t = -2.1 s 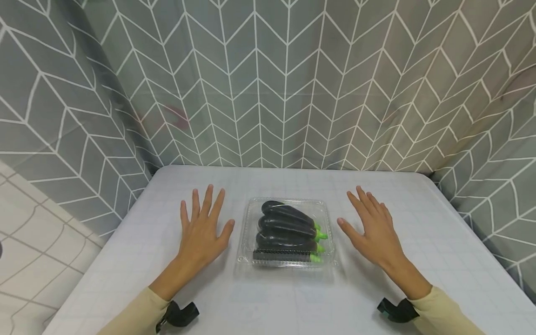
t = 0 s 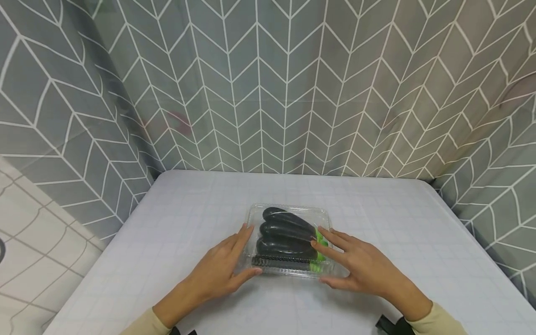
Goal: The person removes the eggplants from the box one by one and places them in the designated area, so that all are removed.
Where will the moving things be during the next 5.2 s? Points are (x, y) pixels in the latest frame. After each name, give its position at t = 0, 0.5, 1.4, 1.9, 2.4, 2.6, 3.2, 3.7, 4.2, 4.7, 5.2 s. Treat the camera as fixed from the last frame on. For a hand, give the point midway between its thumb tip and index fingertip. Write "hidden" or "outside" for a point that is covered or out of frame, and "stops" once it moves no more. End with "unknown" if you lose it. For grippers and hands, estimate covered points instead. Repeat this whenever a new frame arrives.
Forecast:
clear plastic box lid: (289, 237) (288, 237) (288, 232) (287, 226) (291, 195) (290, 190) (289, 177) (287, 180) (285, 187) (284, 192) (283, 194)
left hand: (253, 250) (252, 251) (252, 251) (242, 239) (240, 205) (241, 203) (244, 209) stops
right hand: (317, 266) (317, 264) (324, 250) (325, 238) (339, 207) (334, 202) (324, 210) (322, 212) (320, 213) stops

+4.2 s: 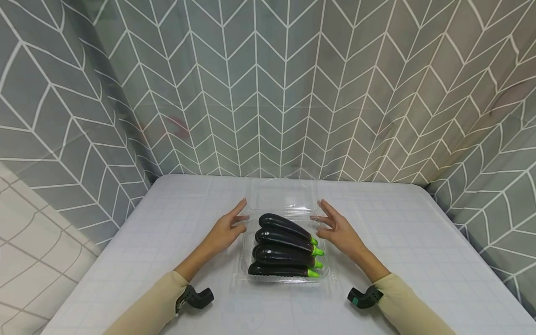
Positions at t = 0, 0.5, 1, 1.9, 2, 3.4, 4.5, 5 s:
dark eggplant with green stem: (284, 239) (284, 239) (284, 239) (284, 239) (284, 239) (283, 237) (303, 209) (316, 198)
left hand: (244, 213) (243, 214) (242, 214) (245, 230) (245, 233) (246, 238) stops
right hand: (317, 217) (317, 218) (316, 220) (298, 237) (296, 241) (296, 242) (318, 214) (330, 202)

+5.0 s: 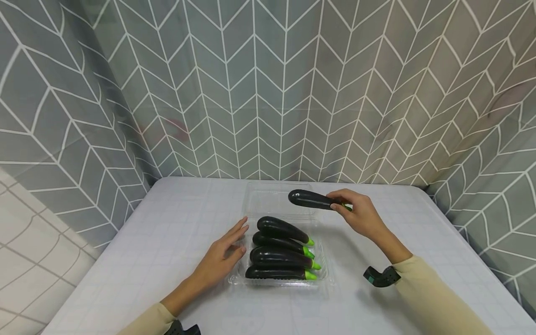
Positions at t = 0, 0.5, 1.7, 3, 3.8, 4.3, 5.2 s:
dark eggplant with green stem: (315, 200) (324, 192) (342, 191) (345, 199) stops
right hand: (329, 203) (339, 194) (357, 191) (358, 196) (355, 197) (351, 190) (322, 203)

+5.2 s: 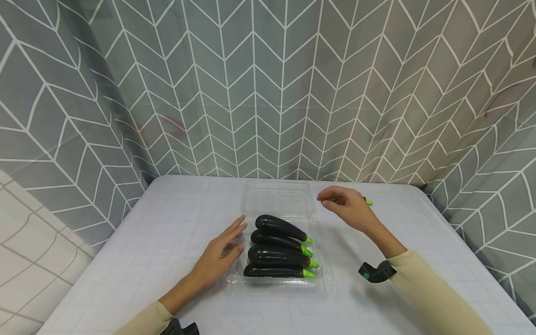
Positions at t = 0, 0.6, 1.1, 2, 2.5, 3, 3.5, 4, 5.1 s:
dark eggplant with green stem: (279, 255) (279, 255) (279, 255) (278, 255) (279, 249) (283, 244) (295, 229) (308, 220) (331, 208)
right hand: (321, 202) (297, 228) (288, 243) (285, 259) (286, 253) (291, 244) (305, 233) (314, 223) (339, 211)

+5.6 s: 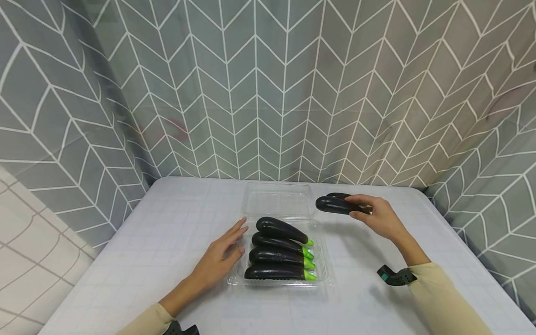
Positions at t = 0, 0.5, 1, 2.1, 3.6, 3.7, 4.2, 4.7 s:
dark eggplant with green stem: (342, 206) (347, 206) (349, 209) (349, 214) (354, 218) stops
right hand: (349, 208) (354, 207) (357, 210) (357, 214) (339, 202) (334, 202) (314, 206) (297, 220)

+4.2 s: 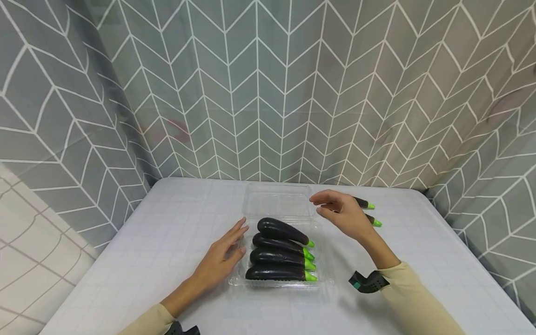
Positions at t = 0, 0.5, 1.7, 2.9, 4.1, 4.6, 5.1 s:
dark eggplant with green stem: (283, 230) (283, 230) (283, 231) (282, 226) (292, 219) (303, 217) (315, 216)
right hand: (315, 206) (298, 221) (290, 234) (288, 230) (298, 222) (312, 221) (324, 220)

